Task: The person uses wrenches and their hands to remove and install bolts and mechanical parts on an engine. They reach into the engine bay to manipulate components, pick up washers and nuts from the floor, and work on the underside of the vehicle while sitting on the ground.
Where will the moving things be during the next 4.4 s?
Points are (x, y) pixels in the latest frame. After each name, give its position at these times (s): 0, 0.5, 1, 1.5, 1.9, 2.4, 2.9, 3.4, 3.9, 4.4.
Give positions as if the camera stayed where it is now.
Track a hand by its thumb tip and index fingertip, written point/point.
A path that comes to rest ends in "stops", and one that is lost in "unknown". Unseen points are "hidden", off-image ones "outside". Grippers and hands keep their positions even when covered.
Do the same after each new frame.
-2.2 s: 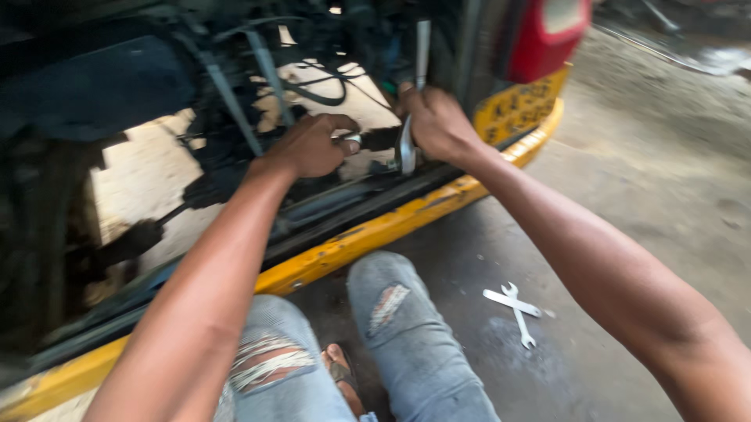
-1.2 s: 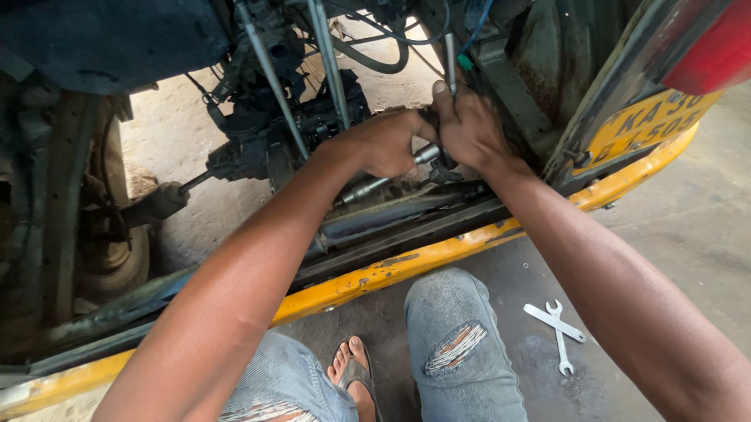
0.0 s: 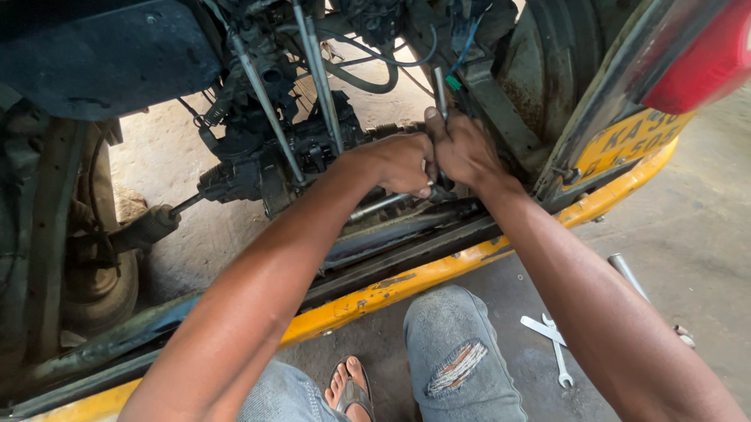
ratchet wrench with socket extension: (444, 143) (459, 117) (433, 136) (450, 135) (438, 140) (426, 137) (424, 127) (425, 115) (431, 115) (452, 132)
left hand: (426, 196)/(425, 183) (423, 198)/(422, 176) (420, 194)/(429, 173) (424, 192)/(425, 174) (426, 195)/(423, 167) (425, 192)/(416, 156) (458, 154)/(433, 139) (437, 117)/(430, 133) (442, 115)/(430, 123) (462, 162)/(439, 145)
right hand: (431, 107)/(436, 131) (453, 70)/(445, 112) (419, 93)/(425, 123) (434, 85)/(438, 106) (431, 102)/(429, 109) (406, 98)/(408, 109) (403, 43)/(407, 58) (399, 40)/(419, 45) (405, 34)/(421, 44) (468, 69)/(473, 66)

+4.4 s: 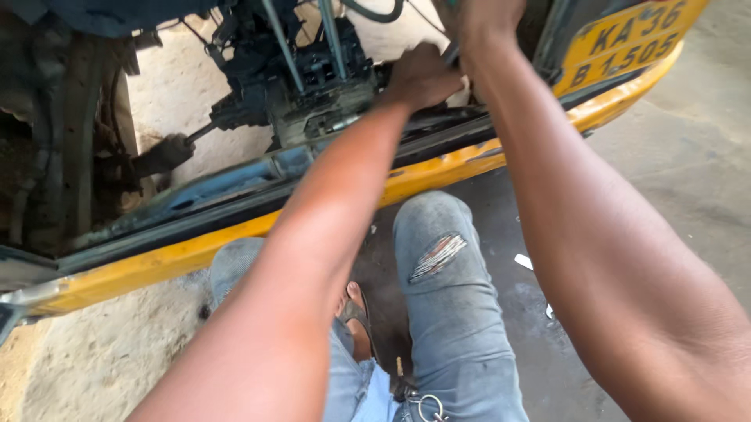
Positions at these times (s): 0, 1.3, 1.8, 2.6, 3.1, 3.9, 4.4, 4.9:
ratchet wrench with socket extension: (452, 53) (479, 70) (461, 35) (449, 70) stops
left hand: (460, 83)/(440, 71) (431, 83)/(428, 71) (428, 87)/(422, 74) (434, 108)/(433, 106) (434, 96)/(430, 97) (438, 101)/(430, 93) (442, 105)/(431, 105) (440, 109)/(432, 104)
right hand: outside (453, 81)/(471, 80) (451, 36)/(458, 23) (435, 64)/(436, 53) (431, 72)/(440, 50) (431, 83)/(447, 54) (437, 82)/(454, 56) (440, 90)/(456, 57)

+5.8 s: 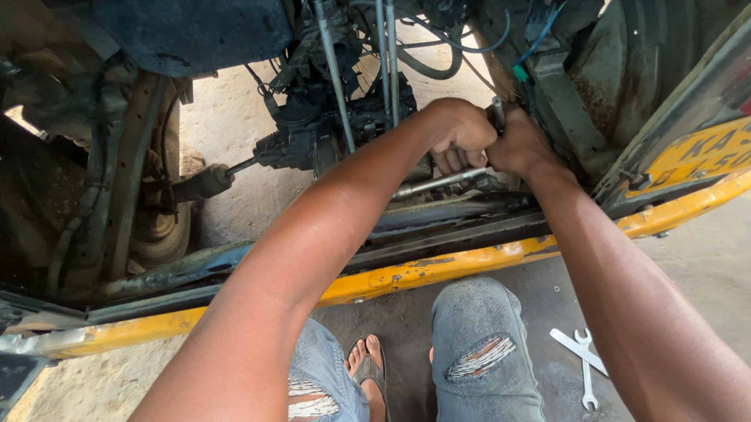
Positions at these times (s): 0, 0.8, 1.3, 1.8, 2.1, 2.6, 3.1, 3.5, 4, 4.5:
ratchet wrench with socket extension: (496, 136) (498, 133) (505, 140) (505, 148) (505, 149) (491, 162) stops
left hand: (487, 168)/(480, 161) (484, 167)/(480, 158) (476, 169)/(473, 155) (456, 175)/(450, 135) (452, 174)/(448, 122) (459, 179)/(449, 134) (454, 180)/(443, 131) (455, 178)/(448, 134) (456, 186)/(444, 150) (446, 176)/(448, 147)
right hand: (484, 151)/(503, 119) (479, 152)/(489, 136) (487, 123)/(477, 133) (475, 161)/(466, 155) (475, 169)/(464, 165) (469, 182)/(457, 168) (465, 175)/(469, 159) (467, 179)/(461, 168) (461, 180)/(466, 167) (464, 174)/(466, 164)

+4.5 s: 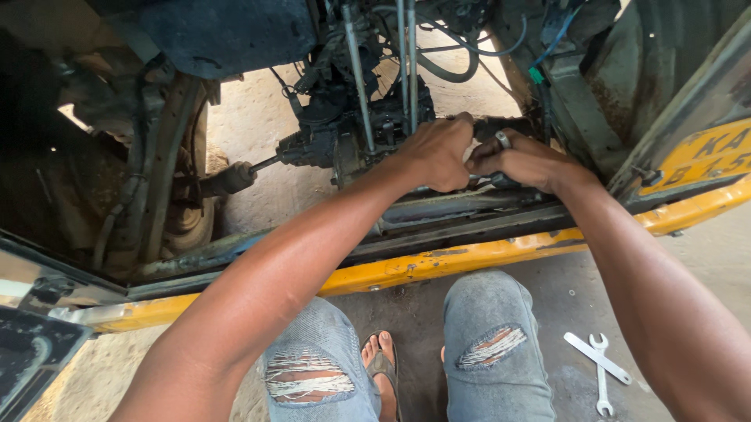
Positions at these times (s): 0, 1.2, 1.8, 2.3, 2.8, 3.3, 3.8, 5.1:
left hand: (456, 170)/(459, 144) (434, 181)/(438, 161) (419, 183)/(432, 163) (423, 191)/(421, 179) (417, 188)/(419, 177) (417, 183)/(424, 176) (428, 184)/(437, 169) (419, 190)/(426, 173)
right hand: (475, 170)/(476, 161) (465, 181)/(469, 171) (462, 188)/(467, 178) (465, 181)/(466, 173) (466, 179)/(470, 171) (463, 170)/(479, 160) (465, 178)/(471, 169) (466, 183)/(470, 172)

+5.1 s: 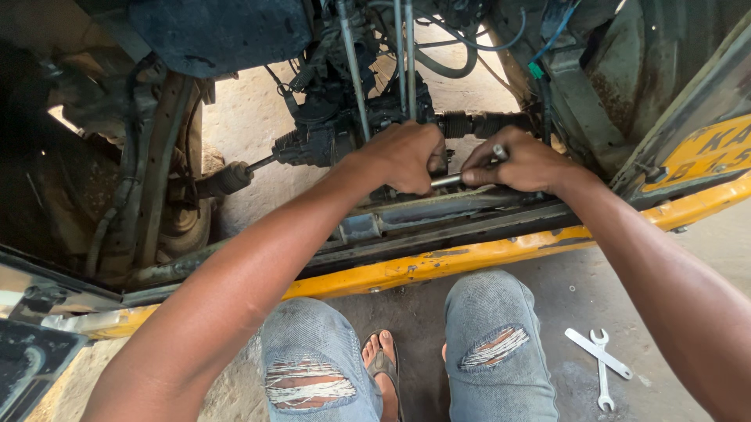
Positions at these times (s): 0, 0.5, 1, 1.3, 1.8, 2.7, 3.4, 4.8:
ratchet wrench with socket extension: (487, 169) (487, 169) (484, 164) (484, 164) (485, 164) (484, 167) (495, 145) (492, 151)
left hand: (418, 192)/(425, 174) (419, 182)/(426, 173) (424, 181)/(435, 165) (417, 181)/(427, 165) (419, 188)/(427, 170) (386, 185)/(397, 180) (387, 190)/(395, 174) (384, 193)/(403, 188)
right hand: (466, 183)/(469, 172) (462, 176)/(473, 168) (463, 180)/(469, 169) (461, 188)/(469, 172) (462, 179)/(466, 170) (461, 182)/(467, 170) (482, 152)/(481, 144) (478, 158)/(477, 152)

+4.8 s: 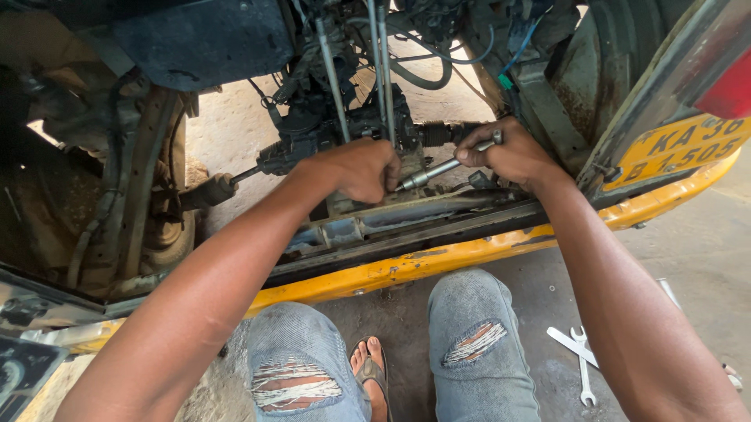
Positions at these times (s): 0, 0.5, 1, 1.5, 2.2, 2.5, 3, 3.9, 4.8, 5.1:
ratchet wrench with socket extension: (472, 154) (466, 169) (473, 171) (482, 181) (480, 162) (495, 120) (464, 109) (414, 144) (407, 160) (412, 162)
left hand: (369, 194)/(387, 189) (375, 198)/(385, 195) (413, 166)/(407, 162) (432, 157)/(436, 146) (462, 151)/(461, 121) (488, 159)/(472, 130) (481, 114)/(466, 123) (405, 170)/(390, 156) (410, 172)/(399, 169) (408, 185)/(406, 186)
right hand: (458, 161)/(458, 155) (460, 176)/(452, 170) (488, 171)/(460, 174) (501, 177)/(468, 180) (470, 148)/(470, 134) (507, 75)/(506, 72) (506, 64)/(486, 70) (473, 175)/(473, 177) (463, 188)/(435, 188) (459, 192)/(439, 190)

